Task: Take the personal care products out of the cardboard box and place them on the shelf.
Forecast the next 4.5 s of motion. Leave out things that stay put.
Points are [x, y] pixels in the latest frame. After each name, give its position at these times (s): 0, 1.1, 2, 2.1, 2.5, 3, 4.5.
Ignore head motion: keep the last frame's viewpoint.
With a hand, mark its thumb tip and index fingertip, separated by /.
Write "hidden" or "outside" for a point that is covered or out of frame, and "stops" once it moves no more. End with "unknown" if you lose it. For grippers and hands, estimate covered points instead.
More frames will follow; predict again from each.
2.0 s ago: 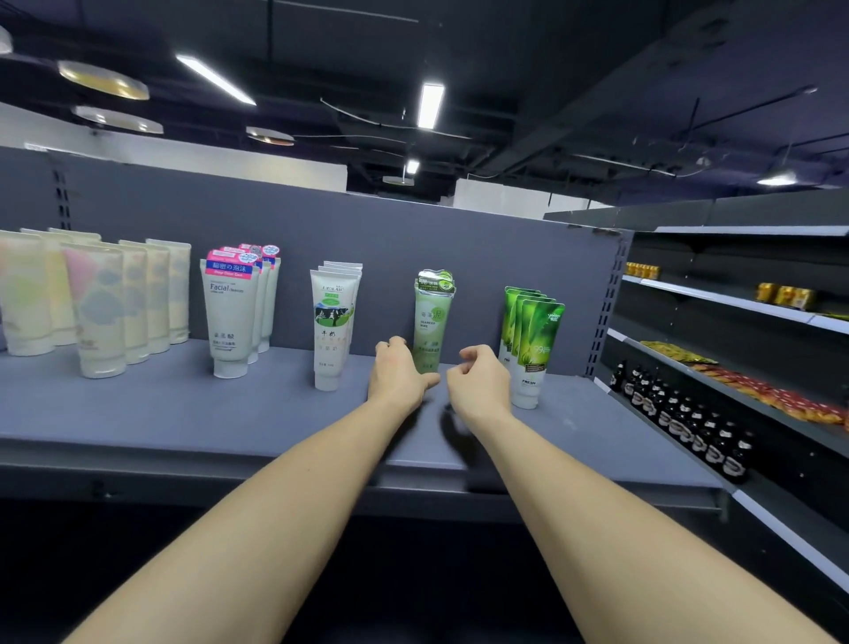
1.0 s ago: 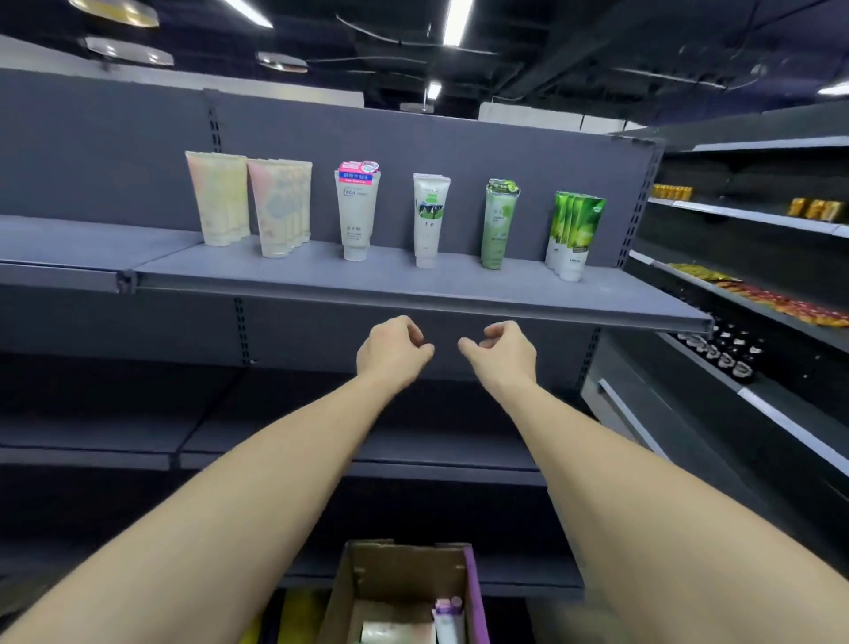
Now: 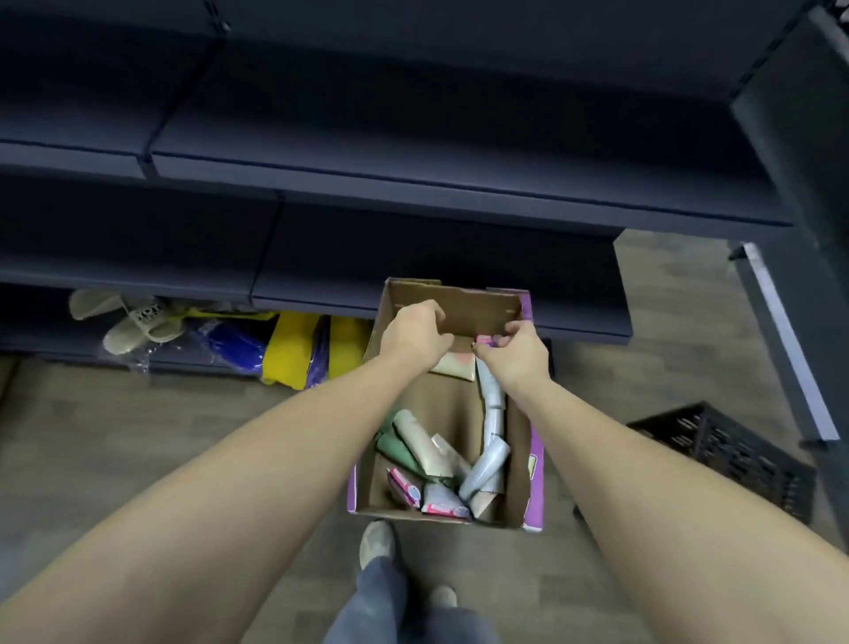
pastel yellow and peach tube: [421, 444] [433, 447] [420, 381] [420, 386] [418, 397] [429, 379] outside
pastel pink and blue tube: [451, 458] [445, 439] [460, 391] [459, 391] [459, 402] [473, 382] outside
left hand: [447, 333]/[441, 317] [417, 426]/[431, 425] [421, 395]/[406, 396] [431, 410]/[406, 400] [424, 410]/[401, 411] [434, 409]/[412, 396] outside
right hand: [477, 343]/[505, 328] [441, 448]/[445, 437] [474, 404]/[478, 410] [471, 404]/[472, 401] [461, 415]/[475, 420] [463, 404]/[482, 406] outside

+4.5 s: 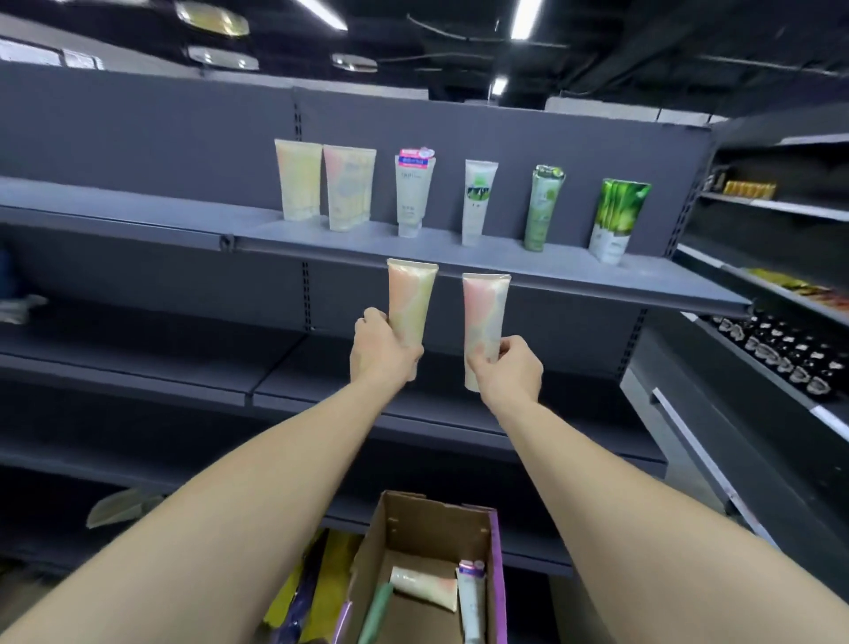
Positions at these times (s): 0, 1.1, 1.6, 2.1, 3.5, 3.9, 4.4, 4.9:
pastel yellow and peach tube: [409, 312] [222, 197] [243, 173] [258, 176] [288, 183] [286, 183] [273, 178] [273, 178]
pastel pink and blue tube: [483, 327] [325, 221] [334, 193] [339, 194] [342, 202] stops
left hand: [418, 347]/[389, 324] [228, 230]/[202, 210] [249, 198]/[227, 185] [264, 194]/[247, 183] [292, 203]/[274, 190] [291, 206]/[269, 193] [272, 195]/[273, 199] [319, 235]/[319, 241]
right hand: [478, 347]/[491, 350] [296, 238]/[319, 243] [309, 207]/[331, 209] [319, 206]/[340, 207] [369, 204]/[372, 211] [365, 205]/[366, 210] [333, 205]/[351, 206] [369, 240]/[386, 246]

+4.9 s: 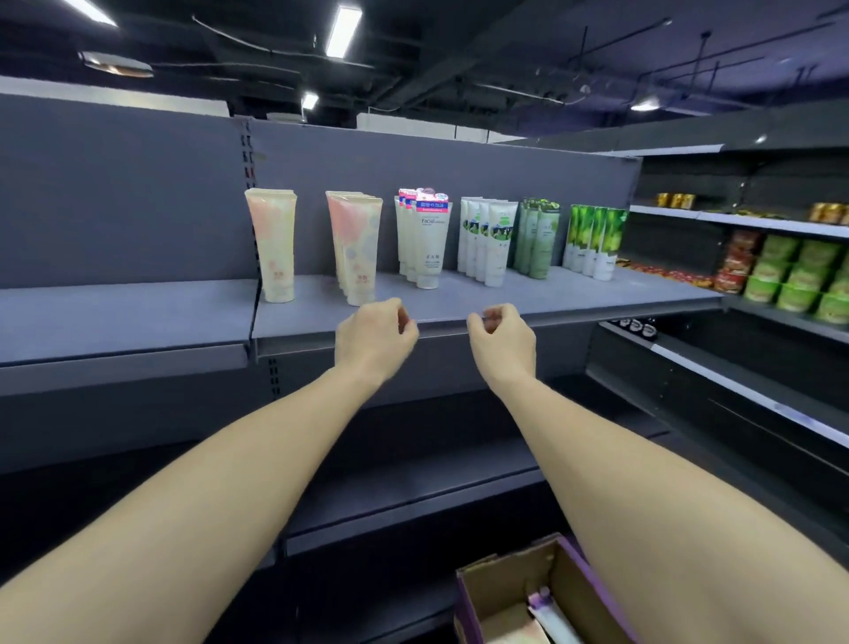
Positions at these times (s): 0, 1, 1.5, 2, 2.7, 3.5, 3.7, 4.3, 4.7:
left hand: [408, 315]/[402, 322] [570, 558]/[563, 550] [546, 629]/[538, 617] outside outside outside outside outside outside
right hand: [476, 310]/[485, 312] [610, 557]/[622, 541] [594, 627]/[605, 611] outside outside outside outside outside outside

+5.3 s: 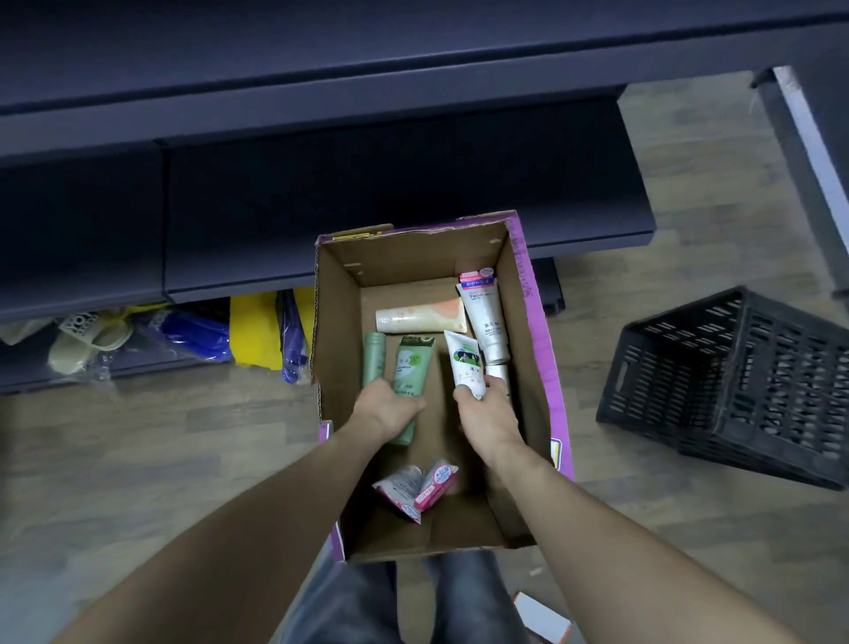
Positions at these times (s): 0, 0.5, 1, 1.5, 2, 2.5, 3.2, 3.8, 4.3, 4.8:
pale green cleanser tube: [410, 376] [390, 336] [355, 248] outside hidden hidden hidden hidden hidden hidden
white tube with cow picture: [467, 370] [463, 355] [471, 256] outside hidden hidden hidden hidden hidden hidden
left hand: [420, 400]/[404, 396] [413, 378]/[375, 350] [376, 311]/[344, 269] [204, 12]/outside unknown
right hand: [463, 390]/[475, 382] [460, 385]/[476, 351] [455, 308]/[485, 281] [393, 34]/outside unknown

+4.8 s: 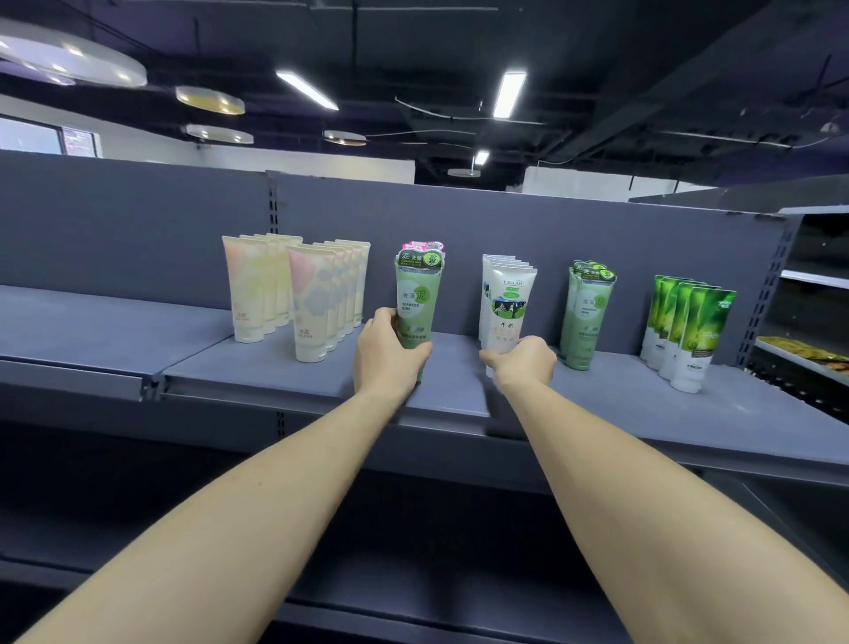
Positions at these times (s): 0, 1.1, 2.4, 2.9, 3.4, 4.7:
pale green cleanser tube: [417, 307] [486, 313] [610, 320] [598, 319] stops
left hand: [431, 343]/[405, 320] [497, 355]/[468, 326] [621, 357]/[592, 335] [608, 355]/[577, 335] [605, 361]/[567, 340] outside
right hand: [483, 351]/[509, 355] [573, 362]/[593, 363] [649, 351]/[667, 344] [642, 355]/[658, 349] [654, 363]/[670, 355] outside/[635, 639]

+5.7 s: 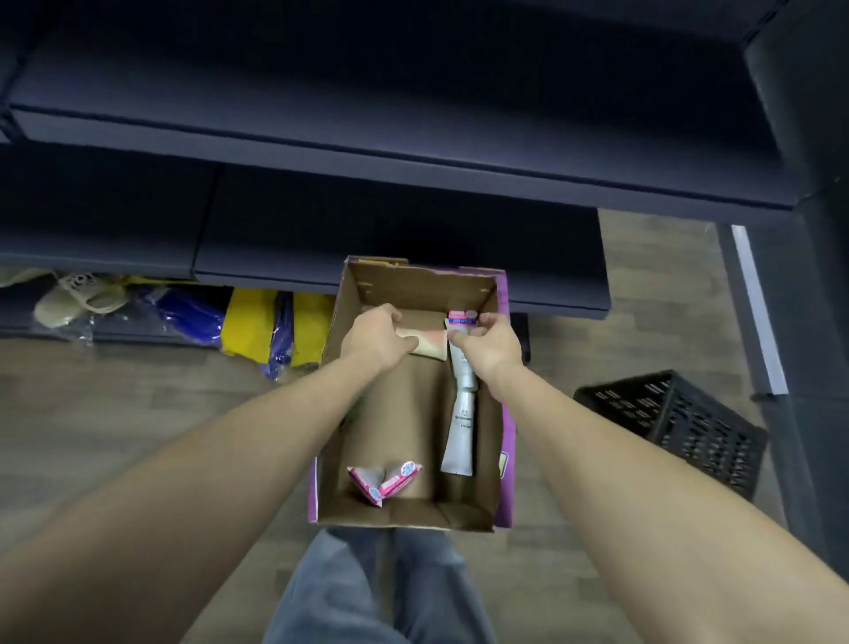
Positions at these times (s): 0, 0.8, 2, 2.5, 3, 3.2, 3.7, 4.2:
white facial wash tube with pink and blue top: [399, 479] [397, 463] [401, 414] [406, 394] [400, 393] [397, 395] [384, 397] [380, 391]
bright green and white tube: [460, 433] [458, 421] [431, 425] [448, 400] [442, 402] [439, 414] [428, 408] [433, 404]
left hand: [418, 339]/[401, 319] [420, 445]/[407, 447] [422, 402]/[398, 392] [401, 389]/[369, 376] [396, 395]/[387, 409] [409, 422]/[389, 419] [401, 420]/[361, 408] [398, 412]/[360, 398]
right hand: [449, 331]/[477, 319] [451, 423]/[466, 409] [417, 414]/[435, 401] [444, 407]/[463, 400] [447, 412]/[450, 413] [432, 437]/[437, 429] [420, 425]/[443, 418] [427, 413]/[441, 411]

